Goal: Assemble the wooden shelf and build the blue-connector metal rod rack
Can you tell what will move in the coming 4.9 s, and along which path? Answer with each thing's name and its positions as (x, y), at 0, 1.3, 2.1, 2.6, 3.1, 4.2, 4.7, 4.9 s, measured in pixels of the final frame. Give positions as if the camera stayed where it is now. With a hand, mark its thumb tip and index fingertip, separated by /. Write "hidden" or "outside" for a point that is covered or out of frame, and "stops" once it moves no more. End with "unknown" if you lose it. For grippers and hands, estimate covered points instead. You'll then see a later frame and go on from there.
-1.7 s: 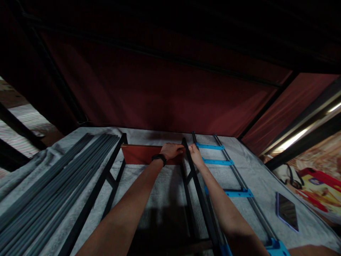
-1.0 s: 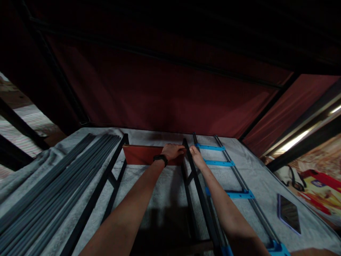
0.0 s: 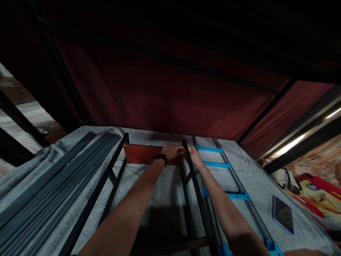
reddish-brown wooden shelf panel: (152, 154) (153, 155) (153, 155) (153, 156) (154, 155) (153, 154) (148, 159) (148, 159)
left hand: (183, 153)/(184, 150) (182, 154)/(184, 151) (183, 154)/(185, 151) (182, 155)/(185, 151) (179, 155)/(184, 151) (177, 156)/(183, 148) (102, 168)/(107, 164) (109, 179)/(114, 175)
right hand: (188, 148)/(189, 151) (188, 147)/(188, 152) (188, 148)/(188, 152) (186, 147)/(187, 153) (186, 148)/(188, 153) (190, 148)/(191, 152) (160, 146)/(158, 141) (140, 148)/(133, 140)

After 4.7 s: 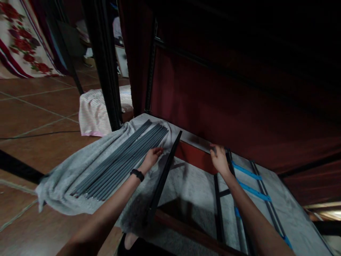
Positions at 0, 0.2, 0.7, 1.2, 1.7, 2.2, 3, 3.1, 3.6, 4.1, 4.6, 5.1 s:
reddish-brown wooden shelf panel: (196, 157) (196, 157) (197, 163) stops
left hand: (163, 151)/(165, 149) (164, 161)/(166, 159) (167, 154)/(170, 154) (169, 155)/(171, 155) stops
right hand: (212, 151)/(210, 146) (194, 147)/(190, 137) (181, 147)/(175, 138) (181, 147)/(175, 142) stops

